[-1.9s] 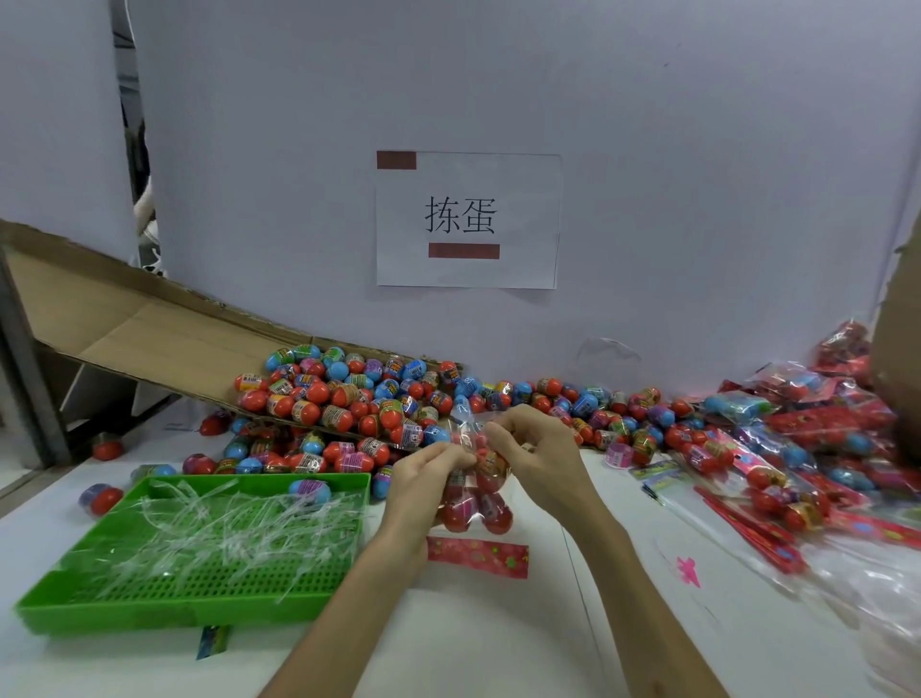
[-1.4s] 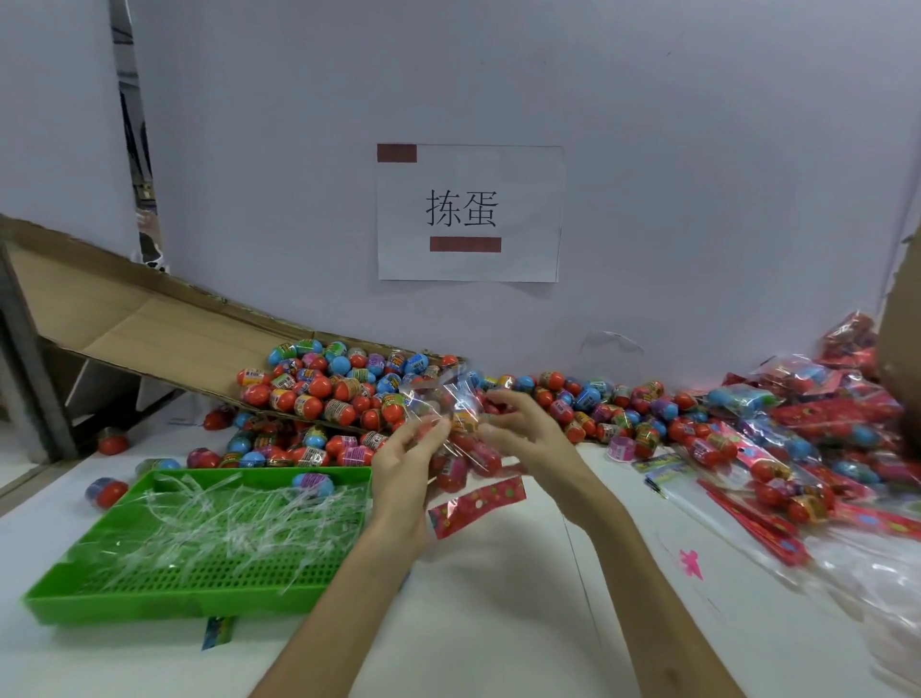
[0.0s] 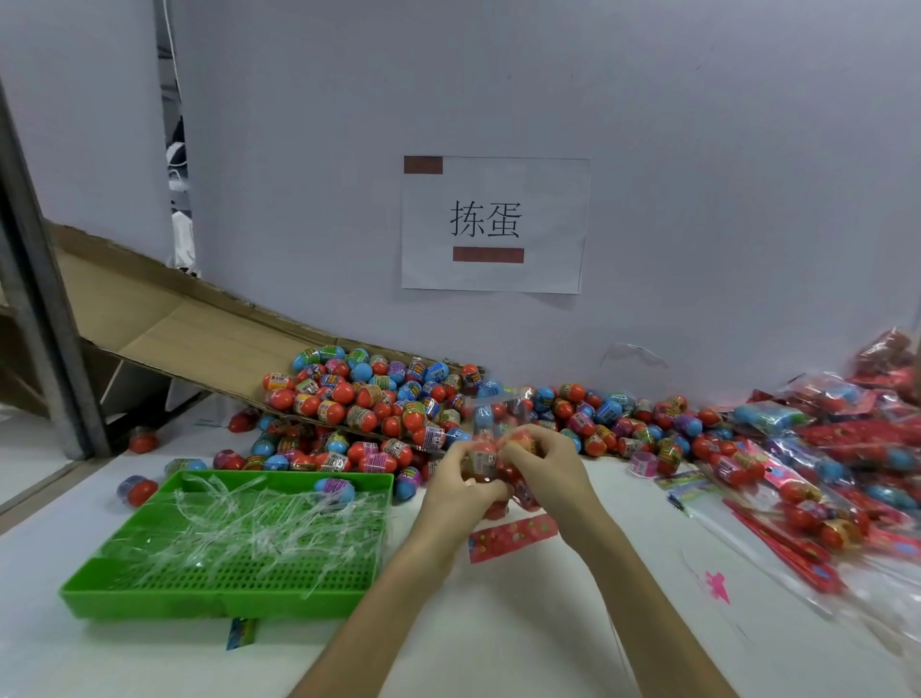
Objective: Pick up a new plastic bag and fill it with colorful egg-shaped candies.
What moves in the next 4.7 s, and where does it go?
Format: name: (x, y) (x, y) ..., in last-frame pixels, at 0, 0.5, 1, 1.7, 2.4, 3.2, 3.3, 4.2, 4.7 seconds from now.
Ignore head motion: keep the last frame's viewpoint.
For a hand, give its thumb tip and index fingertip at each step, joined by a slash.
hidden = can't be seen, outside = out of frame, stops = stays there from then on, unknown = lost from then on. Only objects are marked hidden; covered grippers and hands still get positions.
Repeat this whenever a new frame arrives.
clear candy-filled bag with red header: (502, 486) (498, 479) (497, 486) (488, 493) (492, 509) (494, 520) (494, 519) (499, 519) (502, 511)
left hand: (507, 488)/(501, 454) (495, 493)/(494, 447) (456, 429)/(478, 421) (464, 429)/(470, 416) (477, 447)/(498, 426) (491, 446)/(507, 438) (490, 443)/(503, 436) (492, 445)/(510, 428) (491, 442)/(508, 429)
right hand: (500, 449)/(496, 454) (506, 429)/(502, 428) (517, 420)/(503, 425) (507, 438)/(505, 433) (479, 432)/(480, 422) (499, 427)/(494, 429) (498, 429)/(493, 432) (499, 424)/(495, 427) (527, 406)/(525, 412)

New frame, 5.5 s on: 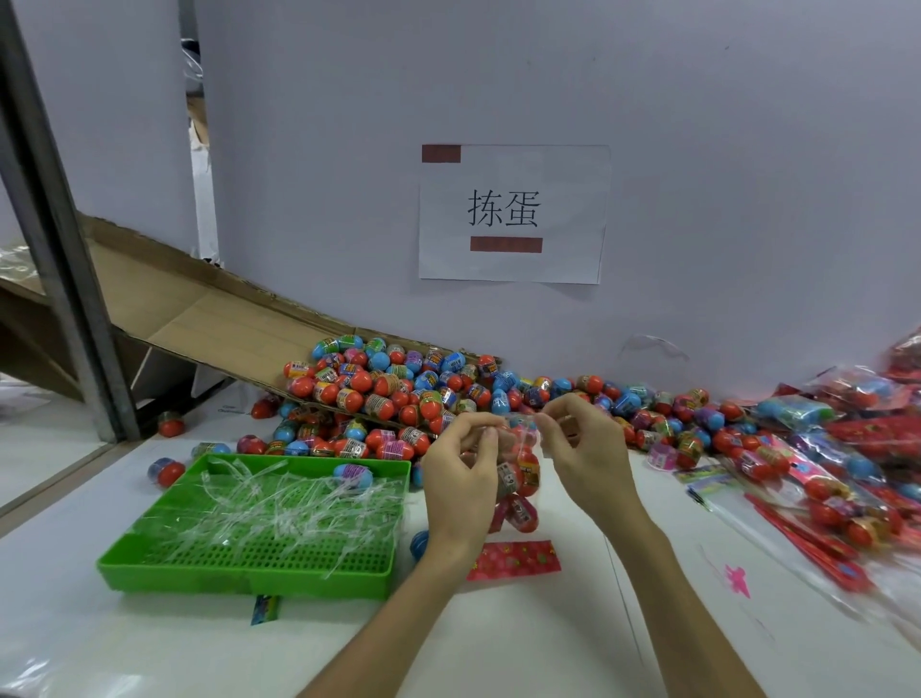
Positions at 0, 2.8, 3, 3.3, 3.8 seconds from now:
clear candy-filled bag with red header: (514, 496) hidden (529, 493) (531, 494) (556, 488)
right hand: (536, 416)/(537, 424) (320, 468)/(293, 456) (581, 406)/(579, 393) (552, 448)/(542, 450) (582, 450)/(573, 444)

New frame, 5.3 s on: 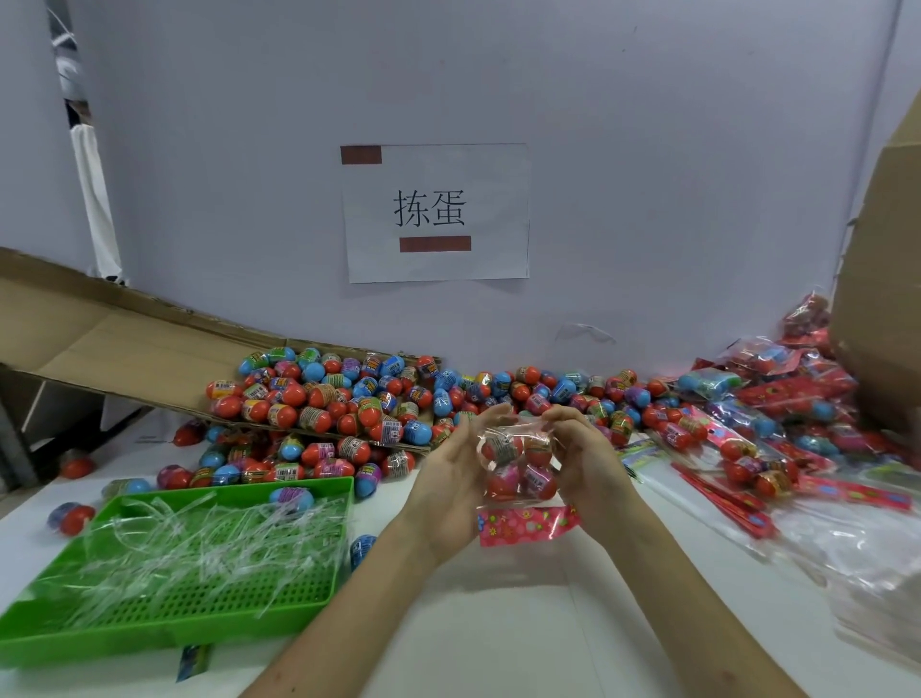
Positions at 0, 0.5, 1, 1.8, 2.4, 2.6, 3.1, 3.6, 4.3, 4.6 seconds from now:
clear candy-filled bag with red header: (520, 482) (520, 481) (521, 473) (530, 467) (526, 458) (498, 438) (484, 449) (496, 444) (512, 479) (517, 467)
left hand: (475, 417)/(510, 410) (495, 445)/(512, 426) (478, 449)/(488, 453) (507, 451)/(504, 435) (487, 441)/(496, 418) (474, 433)/(465, 416) (473, 439)/(481, 413) (474, 436)/(463, 412) (505, 454)/(519, 432) (515, 457)/(511, 407)
right hand: (547, 428)/(539, 420) (552, 429)/(549, 429) (548, 433)/(545, 438) (556, 423)/(562, 435) (560, 423)/(548, 433) (566, 428)/(540, 421) (508, 433)/(483, 422) (531, 427)/(506, 425) (496, 437)/(488, 423) (484, 446)/(488, 423)

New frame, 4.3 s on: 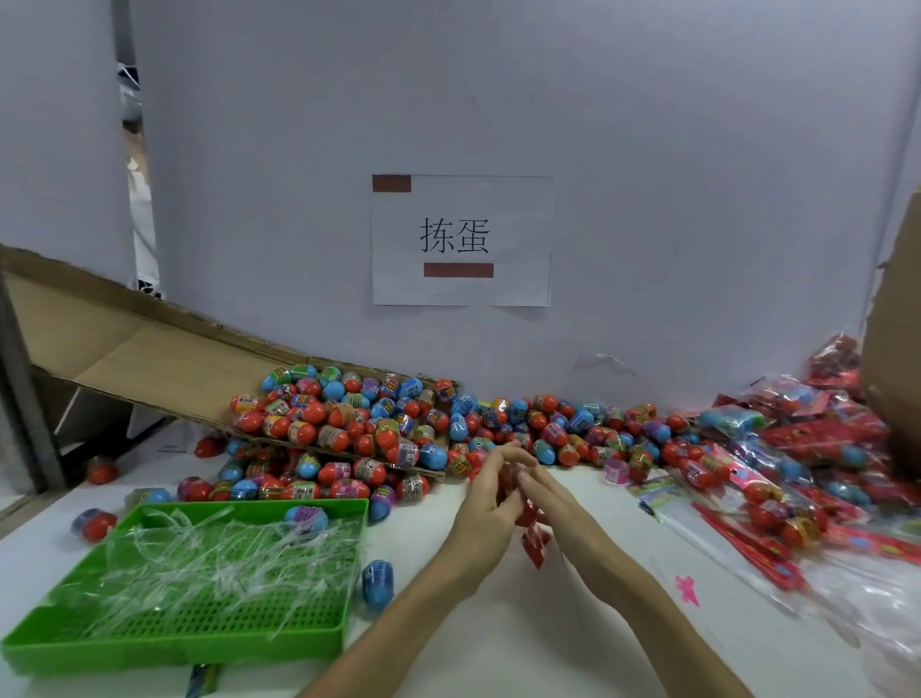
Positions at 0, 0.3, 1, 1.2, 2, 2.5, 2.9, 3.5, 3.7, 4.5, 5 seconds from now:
clear candy-filled bag with red header: (528, 511) (533, 499) (511, 475) (506, 478) (527, 464) (527, 468) (527, 464) (562, 506) (577, 605) hidden hidden
left hand: (522, 485)/(536, 463) (531, 488)/(529, 437) (528, 460)/(507, 442) (527, 463)/(493, 442) (510, 469)/(506, 454) (512, 476)/(507, 464) (511, 472)/(507, 462) (501, 448)/(513, 464) (460, 450)/(473, 460) (483, 477)/(482, 465) (480, 497)/(466, 458)
right hand: (513, 466)/(506, 452) (501, 475)/(505, 451) (508, 470)/(509, 434) (507, 471)/(504, 444) (552, 447)/(542, 442) (552, 452)/(556, 440) (553, 449)/(565, 434) (569, 449)/(568, 460) (565, 521)/(553, 525) (603, 472)/(589, 476) (640, 522)/(658, 507)

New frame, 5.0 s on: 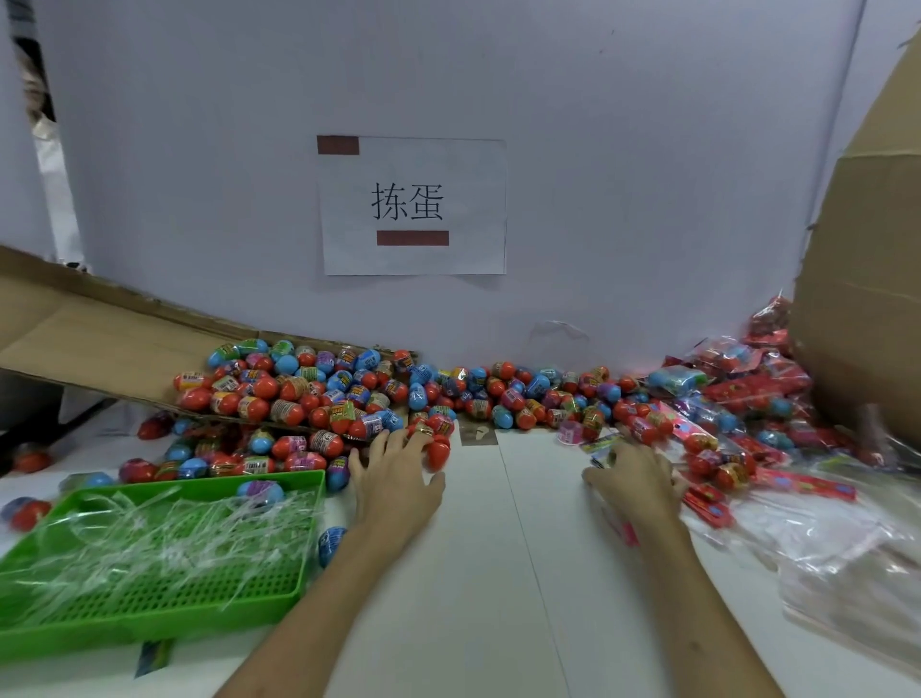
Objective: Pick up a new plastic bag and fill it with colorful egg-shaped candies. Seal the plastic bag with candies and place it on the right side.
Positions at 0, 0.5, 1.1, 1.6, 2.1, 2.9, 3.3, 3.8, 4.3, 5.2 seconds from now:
clear plastic bag with blue-green header: (616, 486) (591, 468) (548, 409) (491, 410) (471, 444) (441, 420) (426, 422) stops
handful of red and blue egg candies: hidden hidden hidden hidden hidden hidden hidden hidden (528, 400) (522, 420)
left hand: (439, 463)/(425, 427) (442, 463)/(427, 424) (463, 457)/(450, 428) (487, 454)/(495, 453) (468, 429)/(473, 449) (434, 420)/(443, 432) (419, 412)/(426, 425) (416, 403)/(423, 416) stops
right hand: (592, 477)/(608, 462) (590, 457)/(581, 456) (558, 399)/(557, 392) (536, 401)/(509, 401) (490, 437)/(490, 453) (490, 446)/(502, 387) (503, 403)/(552, 368) (471, 427)/(477, 391) (503, 387)/(510, 383) (517, 375)/(504, 396)

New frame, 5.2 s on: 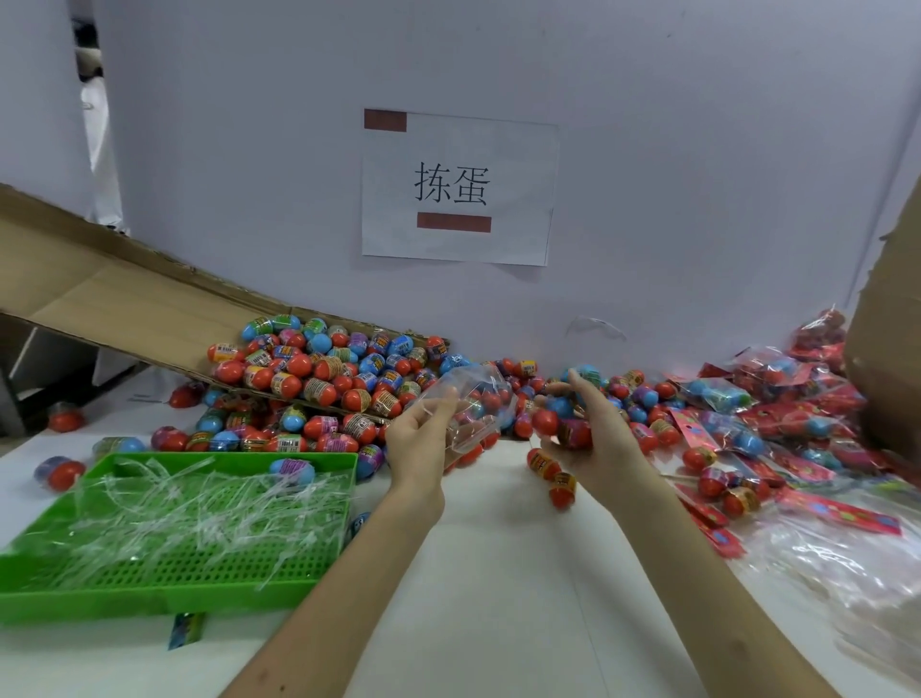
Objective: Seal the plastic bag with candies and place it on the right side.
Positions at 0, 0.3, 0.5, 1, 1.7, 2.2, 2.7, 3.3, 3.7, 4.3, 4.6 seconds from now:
clear plastic bag with blue-green header: (463, 407) (451, 407) (455, 411) (463, 413) (467, 408) (461, 405) (451, 417) (446, 418) (446, 417) (464, 410) (462, 414)
handful of red and blue egg candies: (564, 419) (548, 487) (527, 502) (536, 481) (532, 483) (529, 474) (530, 467) (529, 460) (532, 462) (534, 477) (534, 466)
left hand: (454, 392)/(464, 408) (446, 391)/(455, 405) (452, 390)/(464, 406) (487, 404)/(495, 416) (500, 425)/(489, 408) (486, 417)/(485, 403) (479, 418)/(484, 407) (469, 409)/(486, 407) (468, 408)/(486, 408) (477, 405)/(506, 409) (484, 413)/(507, 418)
right hand: (561, 372)/(546, 393) (527, 406)/(514, 471) (488, 436)/(491, 500) (499, 426)/(503, 469) (493, 441)/(491, 451) (500, 429)/(497, 444) (505, 440)/(497, 426) (501, 409)/(513, 401) (507, 408)/(511, 388) (507, 419)/(507, 408) (530, 407)/(524, 411)

